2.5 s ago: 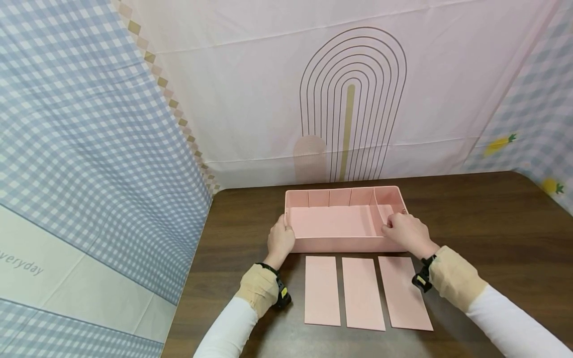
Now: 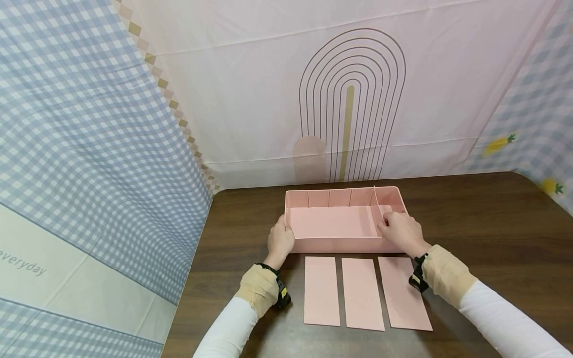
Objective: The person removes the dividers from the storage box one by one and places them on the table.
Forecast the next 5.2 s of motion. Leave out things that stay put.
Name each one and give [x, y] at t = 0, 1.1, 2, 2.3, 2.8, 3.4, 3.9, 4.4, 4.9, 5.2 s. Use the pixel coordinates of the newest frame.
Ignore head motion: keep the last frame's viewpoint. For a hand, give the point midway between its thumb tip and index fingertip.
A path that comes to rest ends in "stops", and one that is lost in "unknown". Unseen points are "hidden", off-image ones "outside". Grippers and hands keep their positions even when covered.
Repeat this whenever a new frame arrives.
pink plastic divider: [377, 211] [378, 208] [379, 207] [379, 207] [381, 206] [382, 205] [383, 203] stops
right hand: [387, 226] [390, 221] [391, 219] [392, 219] [394, 217] [395, 215] [397, 214] [400, 212] stops

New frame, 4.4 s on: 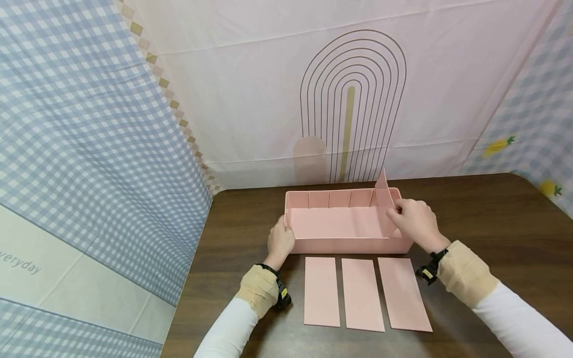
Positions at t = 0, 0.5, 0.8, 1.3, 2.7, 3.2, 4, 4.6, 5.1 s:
pink plastic divider: [385, 203] [386, 202] [386, 202] [387, 204] [391, 209] [396, 213] [403, 217] [410, 219] [422, 221]
right hand: [400, 213] [400, 213] [403, 214] [404, 216] [408, 223] [413, 226] [418, 232] [427, 234] [438, 237]

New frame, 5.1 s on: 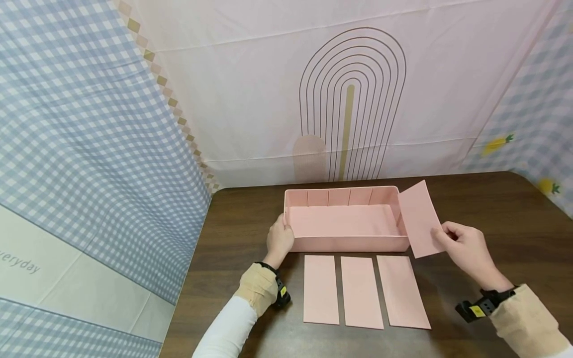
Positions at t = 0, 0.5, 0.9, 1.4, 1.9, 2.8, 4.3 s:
pink plastic divider: [421, 219] [431, 224] [433, 226] [435, 227] [439, 232] [439, 244] [437, 261]
right hand: [437, 235] [449, 241] [452, 243] [454, 244] [457, 248] [457, 257] [453, 272]

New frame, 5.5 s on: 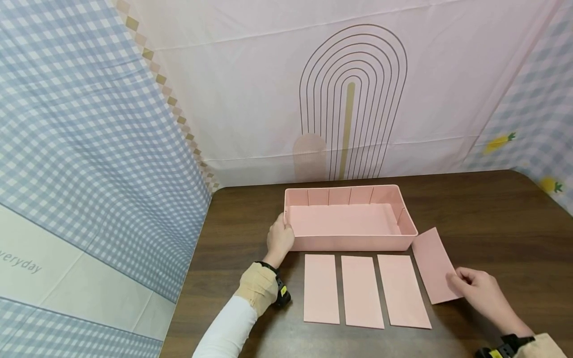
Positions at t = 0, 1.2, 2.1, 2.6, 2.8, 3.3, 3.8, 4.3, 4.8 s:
pink plastic divider: [436, 266] [440, 273] [443, 282] stops
right hand: [453, 279] [463, 289] [469, 301] [470, 304] stops

